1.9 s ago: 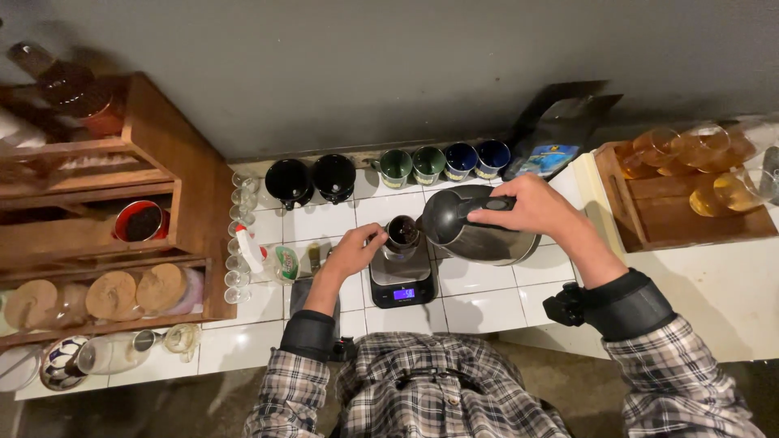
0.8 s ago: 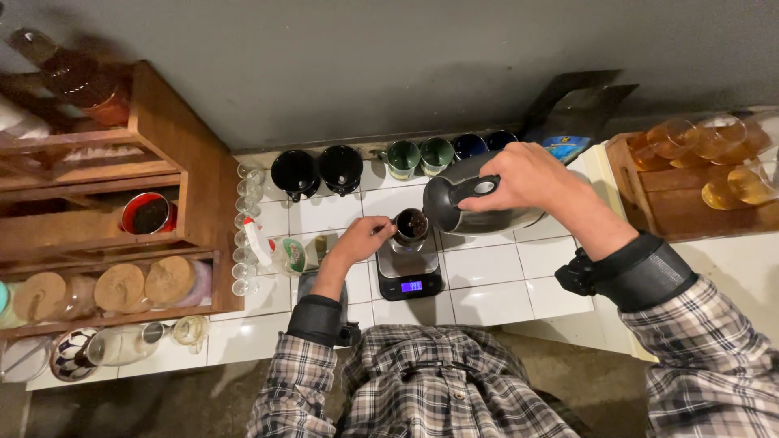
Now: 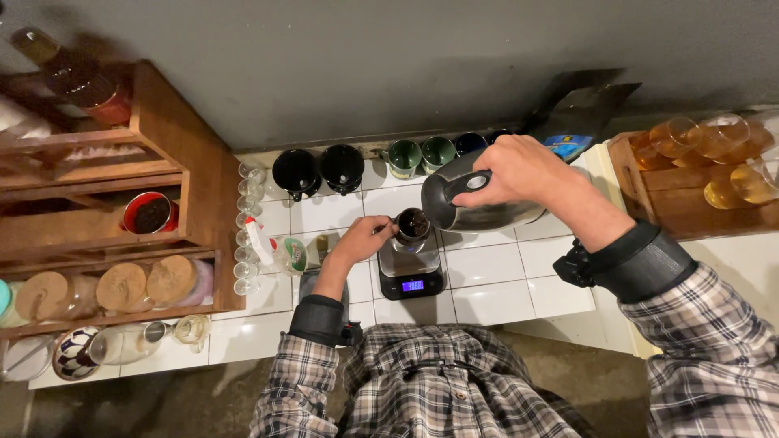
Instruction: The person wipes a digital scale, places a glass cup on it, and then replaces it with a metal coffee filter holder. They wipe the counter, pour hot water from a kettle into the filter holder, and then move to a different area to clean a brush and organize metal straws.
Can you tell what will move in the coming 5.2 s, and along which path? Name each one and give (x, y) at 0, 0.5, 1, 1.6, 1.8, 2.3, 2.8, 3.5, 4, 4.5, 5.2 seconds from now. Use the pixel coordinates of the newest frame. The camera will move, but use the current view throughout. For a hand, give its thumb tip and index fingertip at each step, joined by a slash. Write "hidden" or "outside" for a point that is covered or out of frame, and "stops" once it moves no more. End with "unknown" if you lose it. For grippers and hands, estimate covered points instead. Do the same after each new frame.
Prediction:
right hand: (460, 201)/(489, 182) (452, 202)/(481, 184) (459, 213)/(474, 191) (456, 200)/(482, 181) (450, 201)/(478, 181) (453, 212)/(468, 193) (455, 200)/(482, 182) (449, 208)/(458, 188) (454, 203)/(481, 183) (446, 205)/(468, 185) (455, 200)/(485, 184)

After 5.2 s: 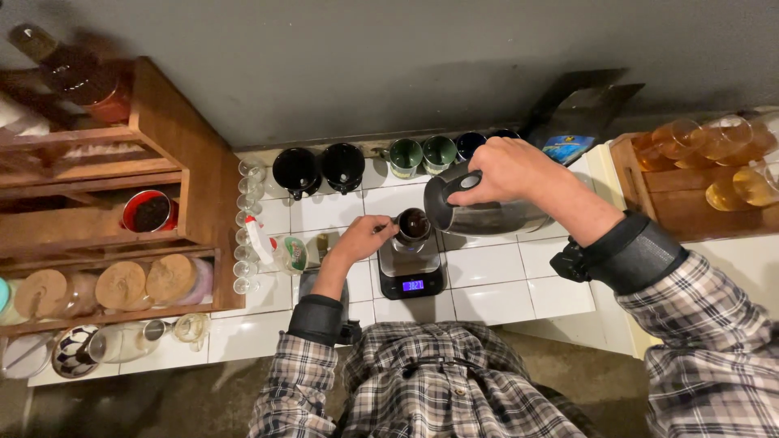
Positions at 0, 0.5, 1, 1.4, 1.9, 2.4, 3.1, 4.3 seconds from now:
right hand: (456, 201)/(487, 184) (447, 201)/(478, 181) (454, 207)/(481, 191) (449, 200)/(477, 181) (447, 211)/(472, 190) (452, 201)/(483, 183) (448, 212)/(473, 191) (447, 213)/(474, 189)

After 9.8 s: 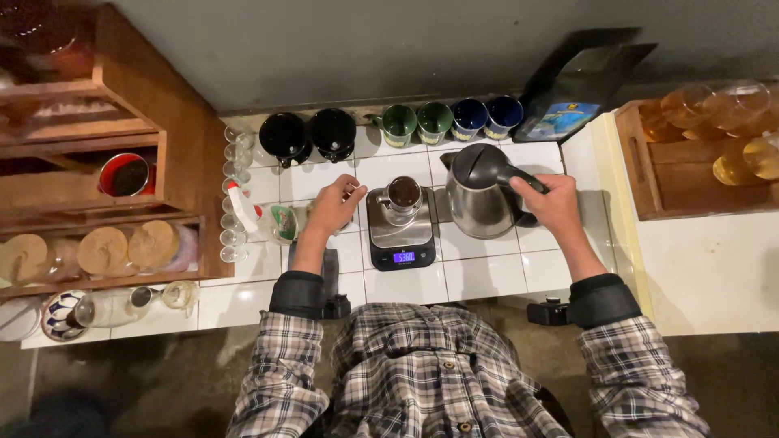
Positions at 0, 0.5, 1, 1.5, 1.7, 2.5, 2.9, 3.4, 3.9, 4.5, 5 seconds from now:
round metal filter lid: hidden (345, 214) (348, 216) (339, 203) (354, 194) (413, 196) (409, 197) stops
left hand: (365, 190)/(357, 186) (349, 221)/(332, 201) (350, 226)/(337, 210) (345, 202)/(336, 205) (383, 194)/(352, 198) (430, 212)/(405, 199) (418, 211)/(402, 177) (425, 210)/(395, 171) (353, 240)/(345, 233) (335, 290)/(312, 269) (320, 295)/(316, 282)
right hand: (513, 181)/(530, 200) (520, 187)/(520, 213) (521, 191)/(517, 212) (509, 194)/(531, 185) (502, 188)/(523, 174) (420, 237)/(436, 197) (424, 235)/(438, 197) (428, 238)/(440, 201) (433, 254)/(443, 262) (423, 288)/(425, 291) (396, 319)/(397, 319)

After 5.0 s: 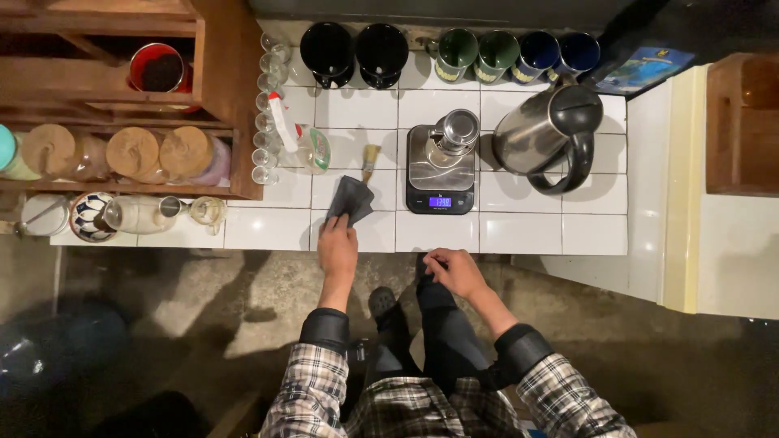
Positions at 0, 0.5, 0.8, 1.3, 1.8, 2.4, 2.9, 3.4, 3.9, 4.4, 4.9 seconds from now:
dark gray cloth: (349, 203) (307, 214) (297, 218) stops
small wooden-handled brush: (369, 165) (369, 165) (369, 165) (370, 194) (328, 227) (359, 310) outside outside outside outside outside
left hand: (348, 229)/(346, 215) (299, 232)/(281, 207) (343, 215)/(334, 204) (357, 215)/(351, 214) (321, 231)/(318, 226) (350, 305)/(346, 305) outside outside outside outside outside
right hand: (427, 261)/(426, 261) (415, 266)/(415, 266) (413, 262)/(414, 261) (411, 259)/(413, 262) (376, 235)/(381, 239) (363, 281)/(345, 273) (387, 423)/(370, 423) outside outside outside outside

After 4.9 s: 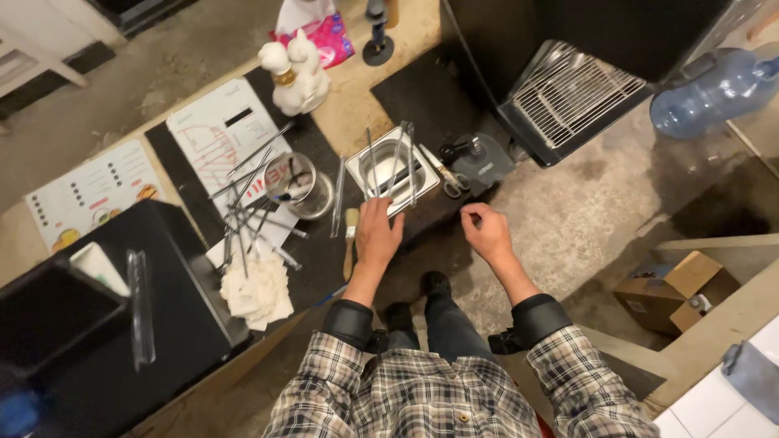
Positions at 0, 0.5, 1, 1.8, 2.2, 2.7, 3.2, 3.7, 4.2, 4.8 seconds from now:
small wooden-handled brush: (349, 242) (349, 242) (349, 242) (349, 242) (349, 242) (349, 242) (344, 232) (392, 184) (404, 143) hidden
black-handled coffee tamper: (461, 148) (461, 148) (478, 142) (476, 152) stops
bunch of wrapped straws: (394, 164) (394, 164) (394, 164) (394, 164) (394, 164) (394, 164) (394, 164) (394, 164) (378, 163) (353, 161)
left hand: (401, 215)/(391, 201) (454, 166)/(447, 137) (474, 152)/(474, 125) (477, 153)/(490, 128) (487, 157)/(482, 118) (392, 198)/(380, 186) (346, 245)/(338, 242) (389, 204)/(383, 193) (412, 156)/(392, 153) (354, 165)/(348, 173)
right hand: (463, 212)/(465, 209) (479, 197)/(486, 174) (476, 207)/(484, 177) (479, 206)/(485, 176) (483, 199)/(488, 175) (447, 195)/(457, 173) (449, 193)/(458, 179) (456, 189)/(462, 174) stops

